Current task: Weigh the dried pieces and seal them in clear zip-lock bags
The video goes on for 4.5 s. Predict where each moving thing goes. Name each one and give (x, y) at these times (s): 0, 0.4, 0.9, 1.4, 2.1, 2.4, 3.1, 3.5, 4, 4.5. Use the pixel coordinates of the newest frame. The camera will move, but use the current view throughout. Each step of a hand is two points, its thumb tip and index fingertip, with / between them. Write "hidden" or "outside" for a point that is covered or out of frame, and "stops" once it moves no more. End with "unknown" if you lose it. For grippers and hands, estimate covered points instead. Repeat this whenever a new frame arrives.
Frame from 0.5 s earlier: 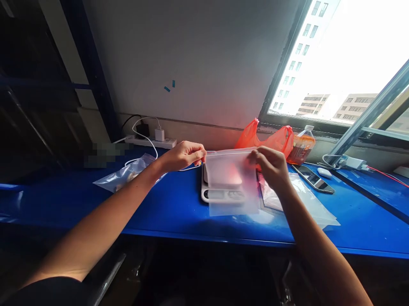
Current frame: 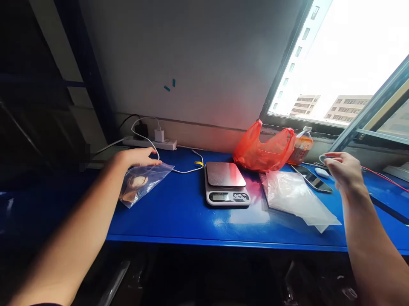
clear zip-lock bag with red seal line: (143, 181) (143, 185) (187, 199) (210, 215) (202, 223) (201, 223) (199, 225) (197, 226) (198, 226) (198, 217)
brown dried peel pieces: (134, 187) (133, 192) (175, 206) (190, 224) (189, 234) (188, 235) (187, 235) (184, 236) (186, 238) (190, 231)
left hand: (161, 163)/(157, 156) (157, 159)/(154, 156) (205, 164)/(203, 162) (229, 188)/(221, 172) (225, 192)/(227, 179) (224, 193)/(221, 179) (222, 193)/(222, 177) (223, 196)/(222, 182) (222, 195)/(222, 180) (221, 181)/(217, 175)
right hand: (324, 163)/(327, 156) (259, 154)/(254, 152) (226, 181)/(222, 174) (225, 192)/(230, 170) (225, 196)/(232, 170) (226, 201)/(229, 175) (223, 199)/(225, 178) (221, 202)/(223, 182) (221, 201)/(224, 185) (221, 182)/(221, 182)

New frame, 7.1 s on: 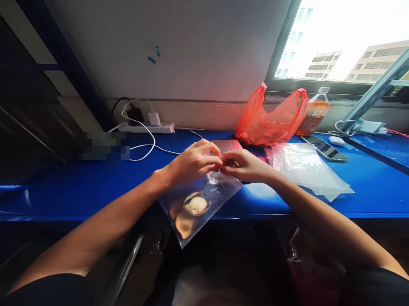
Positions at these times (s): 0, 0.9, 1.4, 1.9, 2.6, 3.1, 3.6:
clear zip-lock bag with red seal line: (196, 201) (203, 197) (204, 192) (194, 189) stops
brown dried peel pieces: (191, 212) (202, 206) (204, 209) (193, 201) stops
left hand: (219, 167)/(220, 169) (220, 168)/(222, 173) (213, 156)/(210, 156) (206, 151)/(201, 152) stops
right hand: (225, 171)/(225, 173) (230, 163)/(228, 166) (219, 160)/(227, 166) stops

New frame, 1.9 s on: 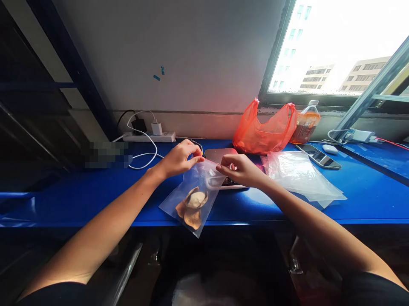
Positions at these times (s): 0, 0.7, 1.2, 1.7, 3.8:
right hand: (217, 168)/(227, 174) (218, 169)/(227, 173) (218, 169)/(226, 173) (218, 169)/(227, 174) (227, 177)/(208, 174)

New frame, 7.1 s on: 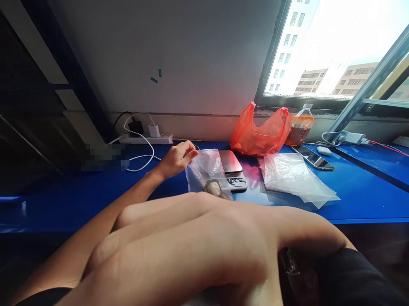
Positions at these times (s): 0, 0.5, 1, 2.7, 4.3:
clear zip-lock bag with red seal line: (207, 173) (206, 176) (201, 174) hidden (260, 111)
left hand: (199, 154)/(195, 158) (201, 154)/(195, 158) (191, 143)/(186, 147) (205, 174)/(212, 151) (207, 158)/(211, 144)

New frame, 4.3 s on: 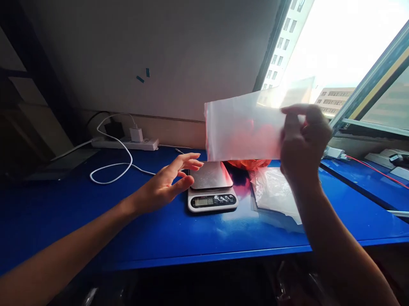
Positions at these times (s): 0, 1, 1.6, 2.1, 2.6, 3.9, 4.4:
clear zip-lock bag with red seal line: (256, 126) (196, 191) (196, 176) (188, 165) (189, 165) (200, 202) (215, 237)
left hand: (195, 177)/(201, 158) (181, 169)/(179, 175) (177, 162)/(178, 163) (168, 153)/(162, 167) (173, 151)/(168, 161) (174, 170)/(172, 178) (193, 190)/(189, 197)
right hand: (292, 115)/(275, 108) (218, 156)/(221, 162) (217, 145)/(219, 151) (233, 158)/(232, 163) (239, 149)/(235, 152) (218, 164)/(220, 177) (205, 190)/(197, 185)

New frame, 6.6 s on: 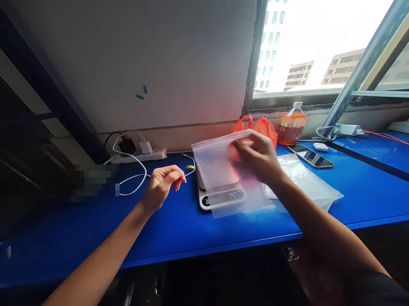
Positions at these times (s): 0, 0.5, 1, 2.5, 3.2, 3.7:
clear zip-lock bag with red seal line: (229, 174) (301, 177) (310, 171) stops
left hand: (182, 176)/(186, 187) (172, 159)/(178, 166) (163, 173)/(167, 176) (190, 184)/(193, 176) (188, 192)/(194, 183) (189, 192)/(194, 184)
right hand: (235, 143)/(237, 149) (303, 156)/(307, 153) (240, 176)/(239, 155) (259, 145)/(250, 143) (255, 150)/(253, 148) (257, 147)/(256, 146)

